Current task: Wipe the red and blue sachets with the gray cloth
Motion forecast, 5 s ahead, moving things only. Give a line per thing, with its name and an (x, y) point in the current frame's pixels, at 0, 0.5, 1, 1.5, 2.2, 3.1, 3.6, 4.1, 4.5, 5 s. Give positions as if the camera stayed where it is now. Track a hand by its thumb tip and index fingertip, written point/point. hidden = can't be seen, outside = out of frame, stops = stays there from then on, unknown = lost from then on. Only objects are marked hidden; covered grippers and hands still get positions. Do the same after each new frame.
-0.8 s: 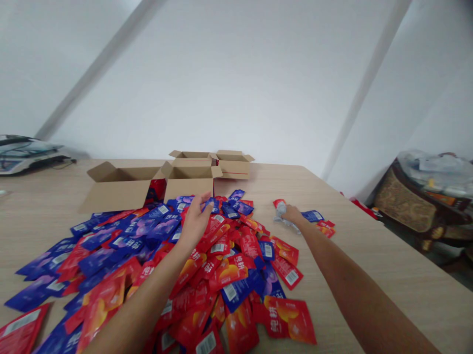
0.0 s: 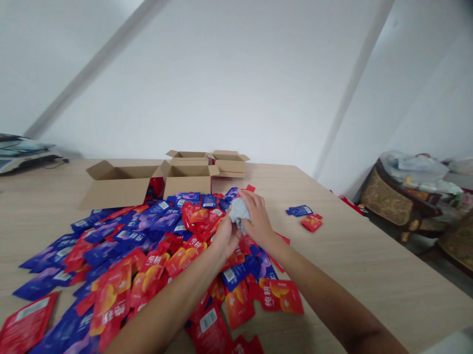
gray cloth: (239, 210) (255, 192) (228, 200) (243, 194) (265, 209) (273, 203) (228, 208) (237, 202) (242, 210) (313, 216)
red sachet: (248, 192) (241, 209) (222, 207) (235, 218) hidden hidden hidden hidden hidden hidden
blue sachet: (299, 210) (299, 210) (299, 210) (299, 210) (271, 218) (258, 195) (242, 201) (221, 209) (227, 214) (200, 211)
left hand: (236, 209)/(240, 207) (234, 213)/(234, 208) (233, 214)/(239, 212) (235, 216)/(238, 214) (227, 212)/(228, 207) (238, 216)/(240, 212) (231, 214)/(241, 211) (214, 197)/(217, 199) (221, 201)/(226, 201) unknown
right hand: (246, 217)/(239, 192) (257, 189)/(253, 187) (226, 208)/(231, 192) (252, 202)/(253, 193) (270, 211)/(271, 209) (266, 205)/(263, 202) (228, 216)/(228, 199) (230, 212)/(227, 200) (239, 212)/(235, 208) (304, 215)/(312, 217)

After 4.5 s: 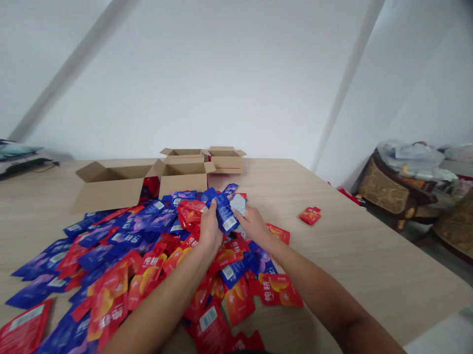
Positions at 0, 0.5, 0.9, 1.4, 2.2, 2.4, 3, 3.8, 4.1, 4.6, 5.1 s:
gray cloth: (239, 207) (310, 209) (286, 205) (224, 214) (239, 214) (239, 213) (266, 207) (243, 218) (241, 228) (134, 247) outside
blue sachet: (223, 212) (195, 210) stops
red sachet: (310, 215) (304, 219) (280, 216) (226, 198) (222, 205) (223, 208) (184, 218) hidden hidden hidden hidden
pile of red and blue sachets: (155, 254) (155, 254) (155, 254) (155, 254) (155, 254) (155, 254) (155, 254) (155, 254) (155, 254) (155, 254) (167, 279)
right hand: (235, 210)/(232, 205) (302, 208)/(310, 210) (285, 207)/(285, 201) (225, 225)/(222, 210) (228, 213)/(224, 213) (228, 215)/(225, 218) (261, 208)/(260, 207) (240, 212)/(237, 210) (240, 227)/(240, 208) (262, 253)/(258, 239) (269, 293)/(263, 266)

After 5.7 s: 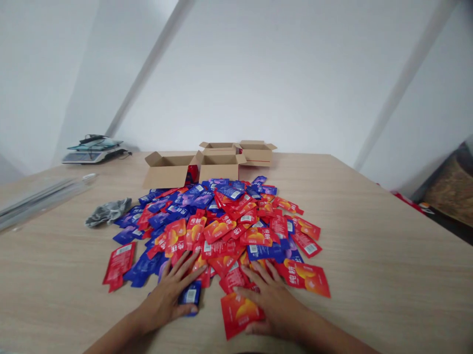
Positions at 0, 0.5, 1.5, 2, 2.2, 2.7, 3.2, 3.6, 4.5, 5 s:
blue sachet: (188, 296) (198, 255) (177, 274) (166, 285) stops
bunch of red sachets: hidden hidden (205, 250) (206, 249) (208, 245) (242, 235) (246, 236) (232, 230) (230, 231) (244, 246)
left hand: (194, 308)/(203, 268) (205, 254)/(206, 232) unknown
right hand: (250, 338)/(236, 288) (262, 263)/(254, 242) (316, 269)/(315, 249) (306, 268)/(304, 247) (295, 246)/(285, 240) (272, 234)/(264, 233) (260, 233)/(262, 227) (247, 249)/(243, 245) (252, 241)/(252, 242) (259, 226)/(257, 218)

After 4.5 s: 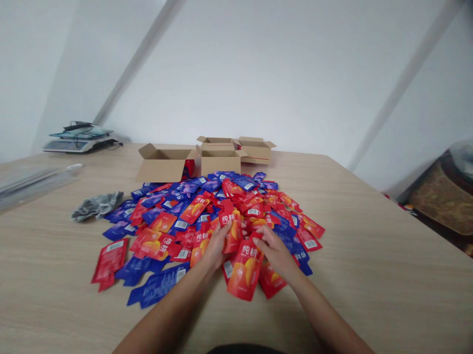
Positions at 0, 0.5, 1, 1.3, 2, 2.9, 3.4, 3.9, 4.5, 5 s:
bunch of red sachets: (230, 228) (245, 244) (225, 228) (230, 231) (238, 241) (242, 252) (248, 242) (260, 250) (261, 246) (259, 250)
left hand: (234, 222)/(239, 222) (251, 247)/(253, 238) (229, 224)/(233, 224) (229, 220)/(239, 225) (241, 239)/(246, 237) (245, 237)/(249, 234) (250, 243)/(244, 230) (265, 265)/(258, 231) (270, 263)/(251, 228) (263, 252)/(256, 231)
right hand: (254, 239)/(254, 240) (261, 224)/(259, 216) (245, 268)/(239, 253) (259, 249)/(256, 250) (268, 250)/(260, 243) (255, 249)/(243, 248) (245, 257)/(252, 225) (256, 272)/(257, 244) (256, 264)/(255, 244) (258, 260)/(257, 236)

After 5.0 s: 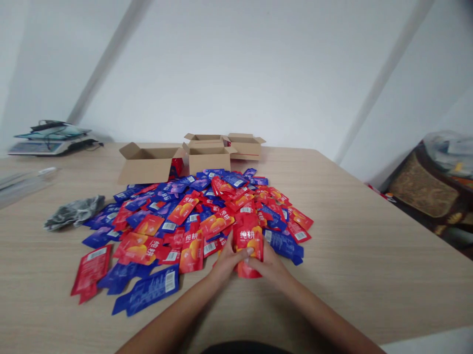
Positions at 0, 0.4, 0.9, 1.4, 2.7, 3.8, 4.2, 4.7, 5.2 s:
bunch of red sachets: (248, 247) (243, 244) (243, 238) (244, 238) (246, 237) (234, 234) (237, 236) (243, 241) (243, 239)
left hand: (252, 249)/(245, 228) (240, 240)/(247, 237) (236, 234)/(242, 229) (238, 234)/(241, 231) (247, 247)/(242, 231) (232, 242)/(229, 231) (236, 243)/(233, 231) (240, 242)/(242, 231) (243, 250)/(246, 238)
right hand: (247, 257)/(246, 233) (241, 250)/(242, 232) (251, 239)/(252, 228) (256, 239)/(259, 225) (253, 242)/(262, 227) (266, 220)/(258, 212) (289, 212)/(283, 205) (257, 232)/(253, 231) (245, 237)/(244, 230)

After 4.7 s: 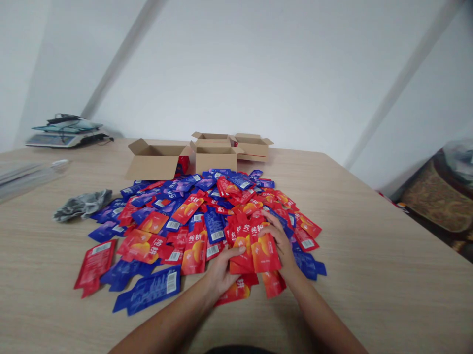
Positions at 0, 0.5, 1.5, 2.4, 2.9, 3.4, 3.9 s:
bunch of red sachets: (249, 246) (249, 243) (243, 241) (243, 236) (240, 237) (244, 237) (245, 238)
left hand: (246, 247)/(248, 235) (249, 256)/(252, 243) (238, 237)/(239, 235) (244, 246)/(242, 232) (241, 243)/(238, 234) (235, 230)/(238, 227) (240, 233)/(240, 227)
right hand: (265, 238)/(260, 236) (252, 242)/(250, 234) (252, 244)/(261, 222) (262, 240)/(261, 227) (249, 249)/(246, 233) (254, 245)/(255, 233) (254, 247)/(254, 233)

